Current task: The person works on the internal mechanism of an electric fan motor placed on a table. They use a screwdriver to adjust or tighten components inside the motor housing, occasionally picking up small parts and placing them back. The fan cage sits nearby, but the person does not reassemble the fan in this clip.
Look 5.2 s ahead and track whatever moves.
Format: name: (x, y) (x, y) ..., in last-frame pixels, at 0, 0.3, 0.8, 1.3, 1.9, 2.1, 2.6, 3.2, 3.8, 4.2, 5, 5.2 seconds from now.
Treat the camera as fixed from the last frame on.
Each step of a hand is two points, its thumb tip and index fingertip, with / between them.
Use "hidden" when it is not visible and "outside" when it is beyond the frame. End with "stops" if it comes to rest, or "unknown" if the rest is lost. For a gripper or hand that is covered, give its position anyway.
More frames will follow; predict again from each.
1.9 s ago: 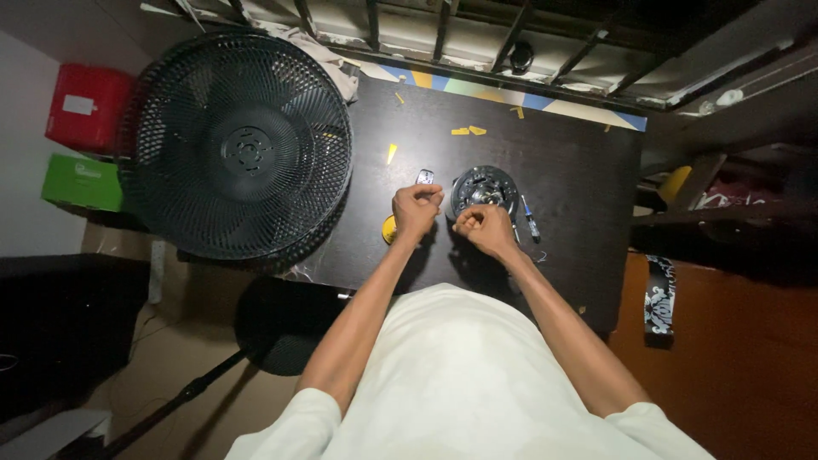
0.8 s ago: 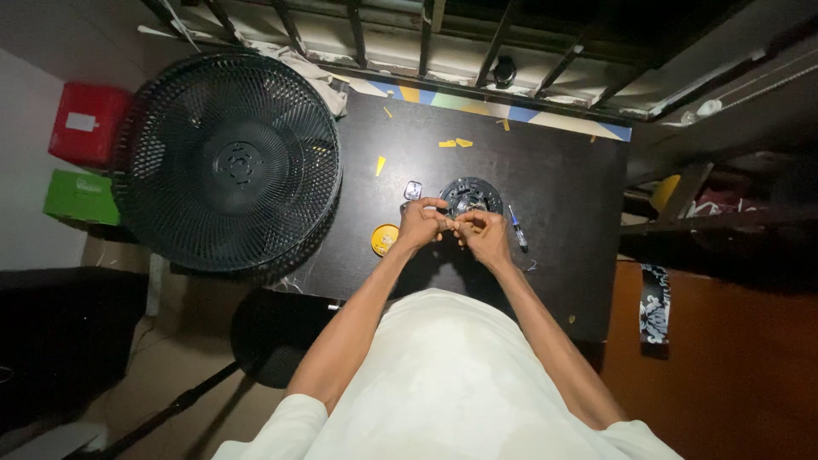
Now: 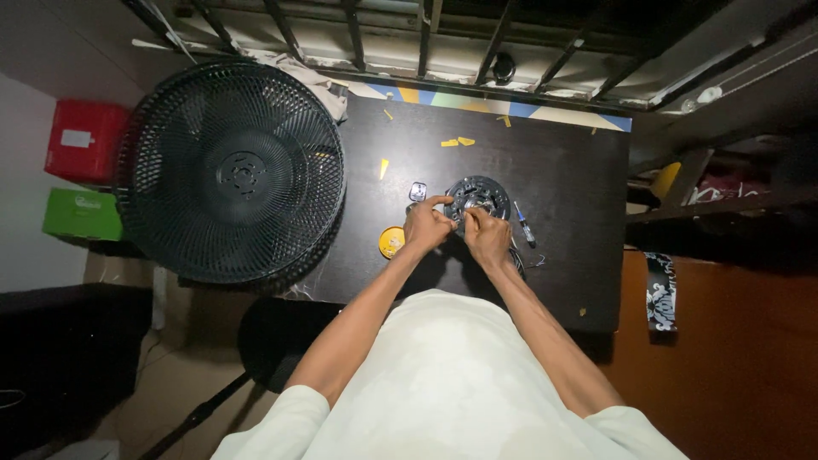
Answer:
dark-handled screwdriver: (516, 261) (516, 261) (516, 261) (516, 261) (522, 244) (523, 239) (527, 230) (527, 193) (491, 189) (480, 201) (474, 202) (474, 202)
left hand: (452, 224)/(451, 202) (452, 225)/(450, 204) (449, 224)/(449, 206) (451, 224)/(449, 205) (455, 215)/(450, 208) (466, 213)/(462, 214) (467, 222)/(466, 219) (502, 218)/(497, 220) (463, 219)/(462, 218) (446, 215)/(441, 198) (452, 225)/(450, 200) (453, 225)/(450, 199)
right hand: (467, 214)/(468, 210) (466, 216)/(466, 212) (462, 216)/(464, 214) (465, 219)/(466, 215) (518, 209)/(520, 214) (513, 219)/(517, 217) (514, 212)/(517, 211) (532, 187)/(527, 193) (484, 195)/(483, 200) (471, 202)/(474, 195) (468, 202)/(468, 191) (467, 202)/(468, 190)

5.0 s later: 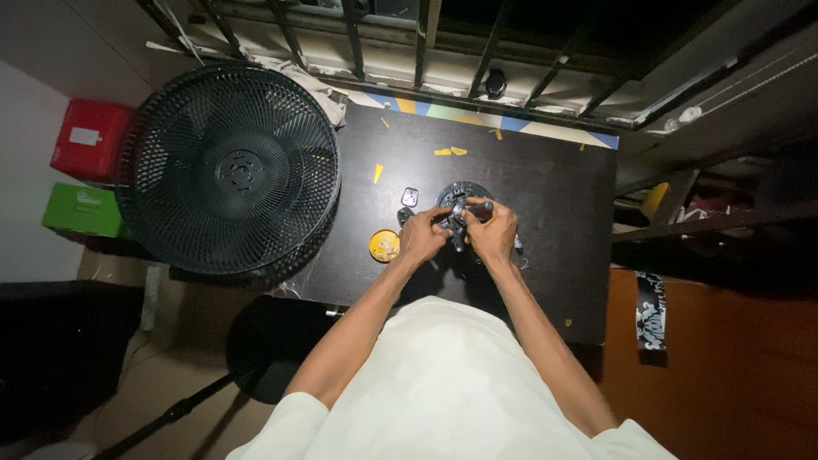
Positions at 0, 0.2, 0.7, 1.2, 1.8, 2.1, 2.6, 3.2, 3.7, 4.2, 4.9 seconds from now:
right hand: (466, 210)/(467, 200) (465, 211)/(466, 199) (463, 211)/(466, 198) (462, 213)/(473, 204) (459, 212)/(470, 205) (456, 213)/(464, 200) (453, 217)/(457, 199) (460, 194)/(467, 192) (465, 215)/(461, 193) (458, 199)/(475, 187) (454, 200)/(467, 187)

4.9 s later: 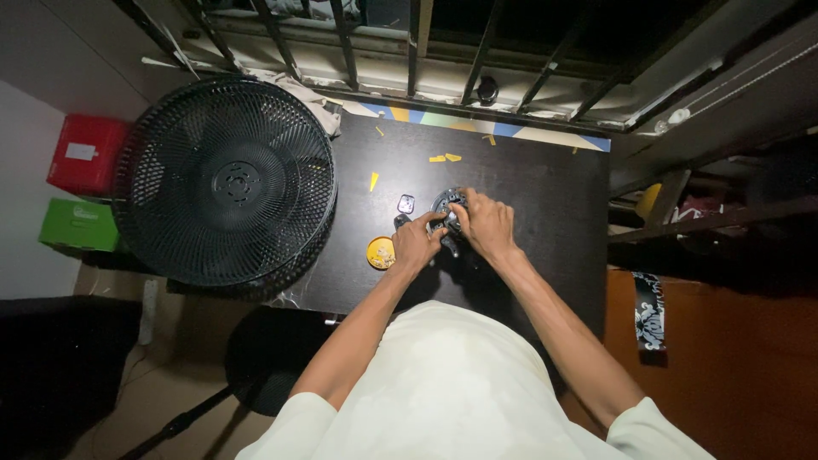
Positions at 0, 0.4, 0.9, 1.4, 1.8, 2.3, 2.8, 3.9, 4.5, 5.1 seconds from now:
right hand: (451, 206)/(464, 193) (462, 220)/(458, 187) (447, 206)/(455, 194) (452, 216)/(452, 193) (460, 216)/(469, 187) (450, 208)/(454, 193) stops

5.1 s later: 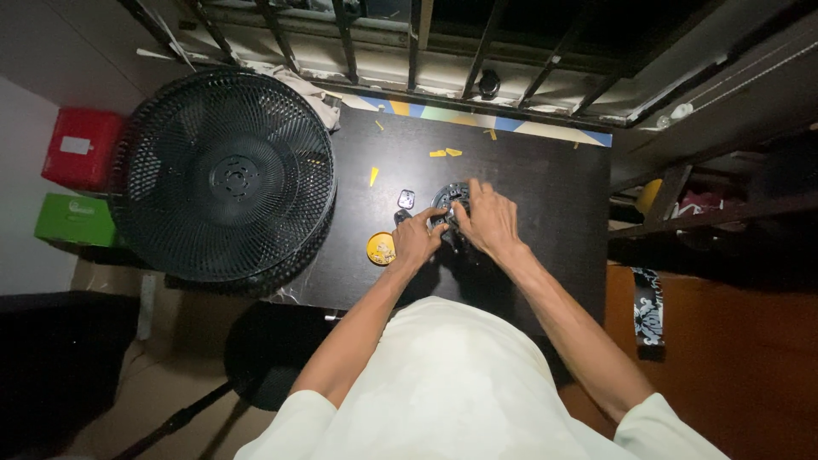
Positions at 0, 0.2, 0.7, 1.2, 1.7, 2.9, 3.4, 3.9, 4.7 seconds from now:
dark-handled screwdriver: (458, 206) (459, 206) (459, 207) (457, 206) (457, 206) (455, 205) (454, 210) (457, 217) (501, 207)
left hand: (447, 226)/(442, 210) (447, 226)/(442, 210) (447, 227)/(442, 210) (447, 227)/(442, 210) (447, 226)/(441, 210) (445, 226)/(441, 210) (443, 225)/(440, 210) (447, 225)/(444, 210) (467, 247)/(433, 195)
right hand: (456, 205)/(471, 186) (461, 213)/(459, 182) (463, 212)/(463, 176) (452, 204)/(456, 186) (458, 208)/(459, 184) (455, 212)/(456, 183) (449, 209)/(459, 201) (452, 219)/(452, 205) (489, 206)/(493, 202)

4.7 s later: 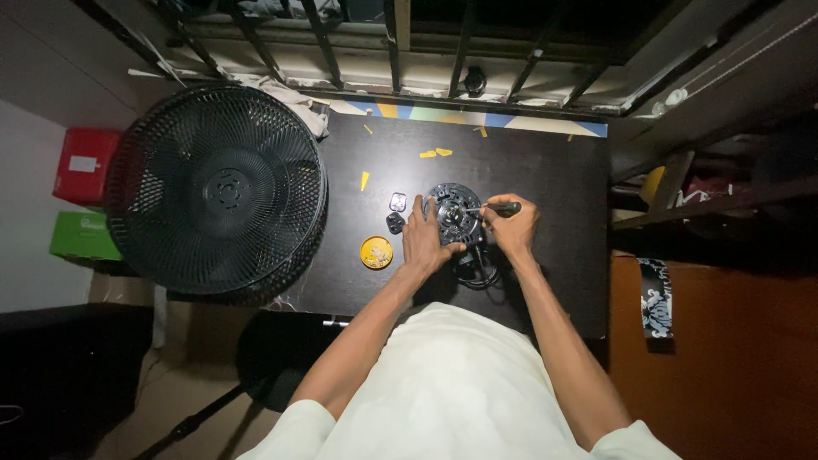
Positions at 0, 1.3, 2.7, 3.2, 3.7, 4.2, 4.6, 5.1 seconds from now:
dark-handled screwdriver: (496, 208) (476, 200) (478, 201) (481, 198) (474, 202) (480, 206) stops
left hand: (463, 250)/(427, 198) (462, 252)/(429, 200) (463, 252)/(429, 200) (463, 253)/(429, 200) (466, 253)/(429, 199) (470, 248)/(432, 195) (455, 230)/(415, 197) (367, 262)/(361, 244)
right hand: (484, 208)/(487, 203) (468, 204)/(472, 188) (474, 207)/(475, 174) (469, 203)/(480, 194) (465, 217)/(480, 208) (471, 219)/(488, 207) (496, 196)/(503, 195) (402, 246)/(402, 241)

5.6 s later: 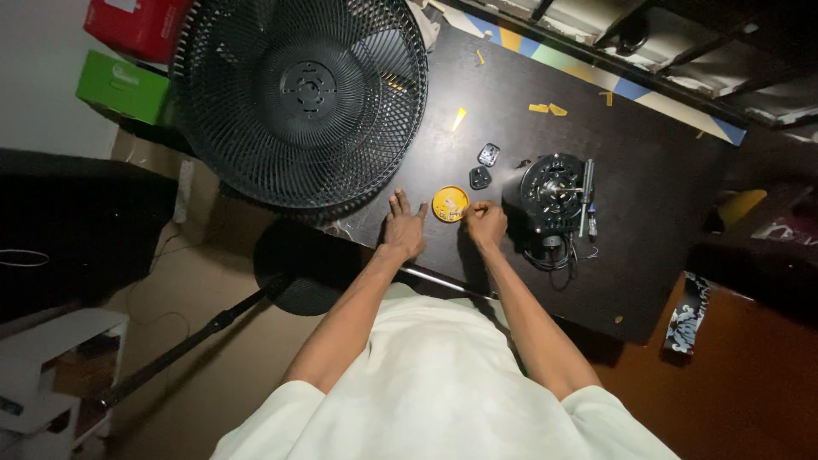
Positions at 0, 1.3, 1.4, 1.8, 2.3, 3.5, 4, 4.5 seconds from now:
right hand: (468, 209)/(473, 208) (466, 215)/(472, 210) (468, 217)/(472, 212) (467, 218)/(471, 212) (465, 217)/(468, 213) (463, 203)/(468, 209) (466, 212)/(466, 218) (452, 209)/(456, 206)

